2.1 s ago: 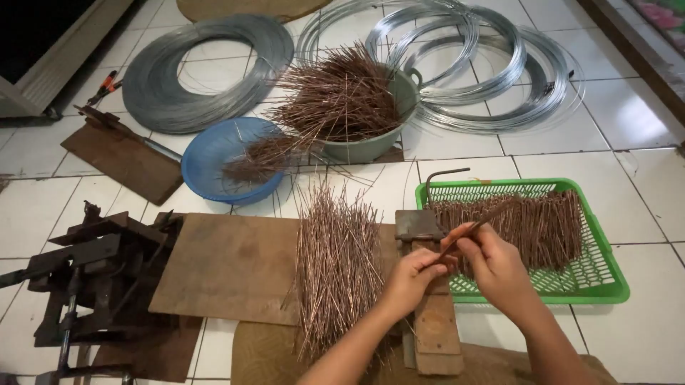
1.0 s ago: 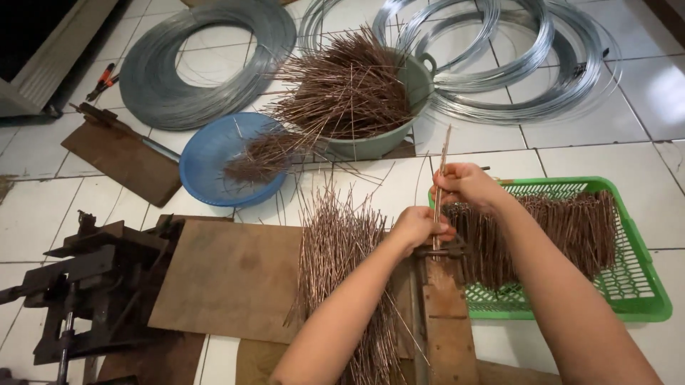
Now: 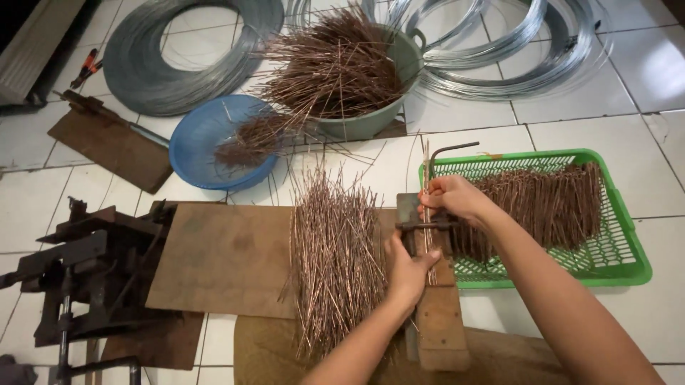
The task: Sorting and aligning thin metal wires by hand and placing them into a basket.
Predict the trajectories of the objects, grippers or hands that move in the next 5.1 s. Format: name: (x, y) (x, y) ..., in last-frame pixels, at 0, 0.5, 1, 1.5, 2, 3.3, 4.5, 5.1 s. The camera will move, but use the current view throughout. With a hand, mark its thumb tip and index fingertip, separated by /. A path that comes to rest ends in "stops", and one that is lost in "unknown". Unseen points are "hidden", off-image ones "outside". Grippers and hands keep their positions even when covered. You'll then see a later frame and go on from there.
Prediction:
small bundle of copper wires: (428, 214) (430, 216) (427, 214) (428, 215) (437, 209) (434, 269) (435, 253) (452, 248)
bent metal lever handle of the bending jig: (435, 153) (435, 153) (435, 153) (438, 153) (466, 80) (510, 330) (440, 150) (440, 150)
left hand: (444, 254)/(403, 231) (444, 255)/(405, 233) (437, 254)/(398, 231) (432, 253)/(383, 229) (436, 249)/(390, 222) (439, 249)/(389, 225) (443, 244)/(406, 215) (447, 242)/(422, 216)
right hand: (418, 199)/(424, 200) (419, 201)/(425, 204) (426, 188)/(421, 193) (432, 166)/(448, 147) (464, 84)/(490, 59) (658, 383)/(626, 370) (437, 311)/(450, 284) (474, 283)/(464, 282)

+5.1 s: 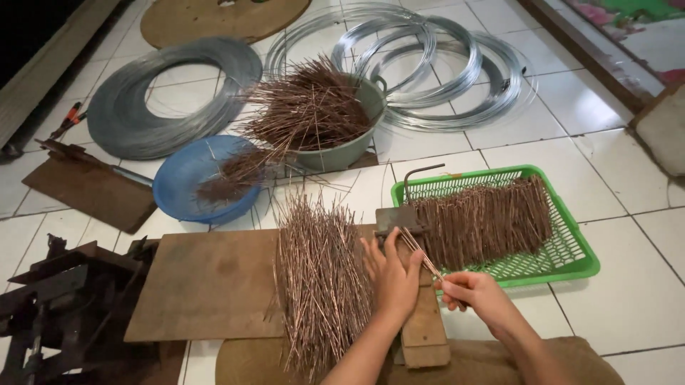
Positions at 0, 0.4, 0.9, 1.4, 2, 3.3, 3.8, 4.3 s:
small bundle of copper wires: (424, 258) (405, 201) (477, 223) hidden hidden hidden hidden hidden
small bundle of copper wires: hidden hidden hidden hidden hidden (401, 213) (363, 234) (375, 249)
left hand: (418, 249)/(395, 229) (414, 248)/(382, 228) (420, 250)/(382, 227) (349, 264)/(340, 249) (326, 293)/(290, 268) (413, 225)/(418, 213) (363, 229)/(363, 216) (358, 229)/(361, 216)
right hand: (447, 287)/(438, 289) (418, 227)/(411, 224) (477, 250)/(478, 253) (467, 222)/(470, 222) (343, 287)/(360, 276) (409, 260)/(400, 248) (413, 275)/(396, 271) (412, 279)/(391, 286)

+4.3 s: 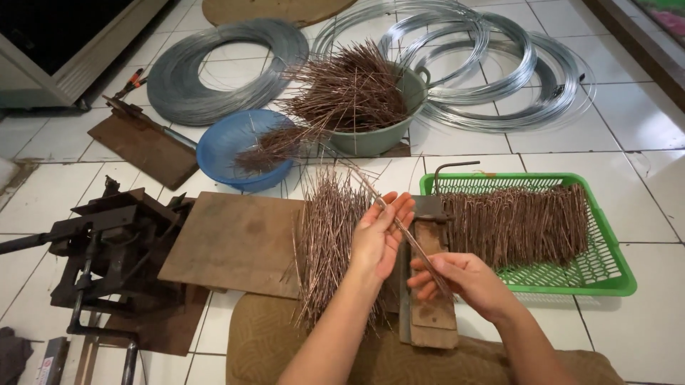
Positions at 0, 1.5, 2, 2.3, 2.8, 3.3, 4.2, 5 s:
small bundle of copper wires: (402, 228) (459, 136) (453, 131) (445, 132) (432, 180) (429, 209) stops
left hand: (389, 206)/(394, 194) (465, 145)/(470, 137) (463, 135)/(463, 126) (455, 136)/(455, 130) (436, 165)/(434, 164) (434, 193)/(425, 192) (444, 204)/(423, 191) (434, 248)/(406, 223)
right hand: (435, 260)/(414, 267) (436, 179)/(437, 180) (436, 174)/(434, 176) (431, 177)/(431, 177) (432, 186)/(430, 194) (434, 179)/(432, 180) (427, 183)/(429, 180) (423, 185)/(427, 180)

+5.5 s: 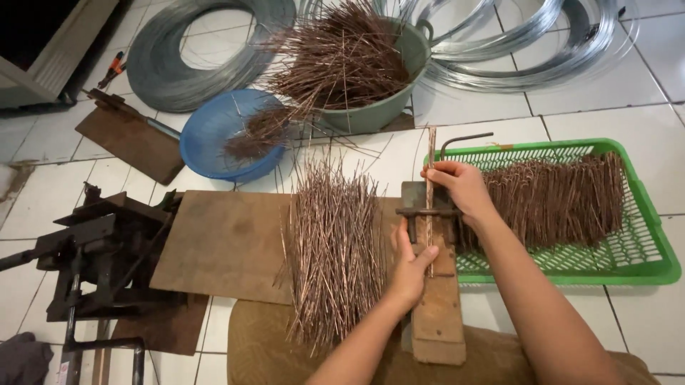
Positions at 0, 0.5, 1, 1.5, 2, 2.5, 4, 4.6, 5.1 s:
small bundle of copper wires: (430, 201) (433, 204) (438, 204) (441, 254) (436, 263) (439, 261) (448, 248) (435, 206) (554, 208)
bent metal lever handle of the bending jig: (445, 144) (447, 148) (466, 76) (518, 307) (502, 318) (471, 128) (450, 146) stops
left hand: (439, 246)/(404, 217) (438, 251)/(405, 222) (435, 248)/(404, 220) (422, 236)/(406, 217) (438, 240)/(404, 216) (442, 242)/(404, 222) (452, 245)/(431, 210) (447, 237)/(421, 206) (457, 249)/(429, 209)
right hand: (424, 172)/(427, 166) (445, 160)/(465, 136) (461, 90)/(497, 53) (516, 340)/(584, 375) outside/(511, 378) (582, 104)/(582, 100) (458, 292)/(459, 272) (444, 238)/(444, 233) (554, 221)/(557, 219)

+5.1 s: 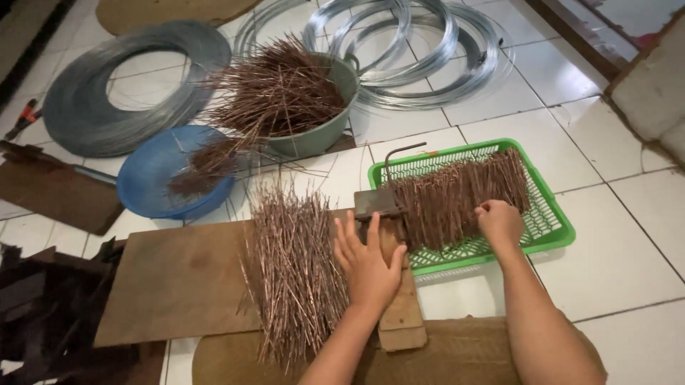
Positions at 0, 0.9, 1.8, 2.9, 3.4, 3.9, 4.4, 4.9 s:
small bundle of copper wires: hidden hidden hidden (368, 247) (437, 258) (378, 172) (343, 191) (346, 209)
left hand: (405, 245)/(376, 213) (316, 254)/(303, 235) (298, 290)/(263, 258) (336, 259)/(305, 216) (321, 239)/(299, 215) (382, 191)/(372, 155) (344, 181)/(335, 164) (336, 184)/(327, 173)
right hand: (480, 212)/(482, 210) (423, 206)/(422, 201) (333, 262)/(339, 258) (384, 267)/(378, 270) (448, 268)/(430, 269) (386, 225)/(375, 221) (383, 230)/(368, 227) (388, 239)/(373, 233)

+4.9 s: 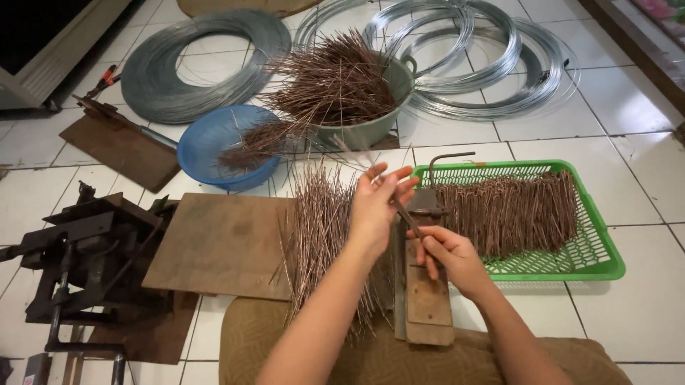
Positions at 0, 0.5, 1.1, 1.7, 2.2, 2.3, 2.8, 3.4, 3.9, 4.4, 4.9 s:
small bundle of copper wires: (394, 203) (389, 208) (397, 207) (420, 181) (437, 198) (444, 194) (455, 197) (459, 204) stops
left hand: (389, 177)/(381, 165) (377, 194)/(371, 184) (391, 192)/(398, 181) (431, 195)/(443, 183) (446, 210)/(461, 200) (451, 206)/(470, 191) (459, 215)/(467, 204) (461, 221)/(470, 216) (462, 223)/(471, 217) (459, 221)/(461, 215) (461, 221)/(463, 214)
right hand: (430, 240)/(415, 232) (435, 241)/(421, 235) (429, 245)/(420, 238) (431, 252)/(423, 240) (454, 263)/(443, 271) (433, 262)/(436, 264) (436, 237)/(432, 234) (439, 241)/(437, 237) (441, 239)/(438, 238) (439, 240)/(436, 239) (443, 243)/(433, 235)

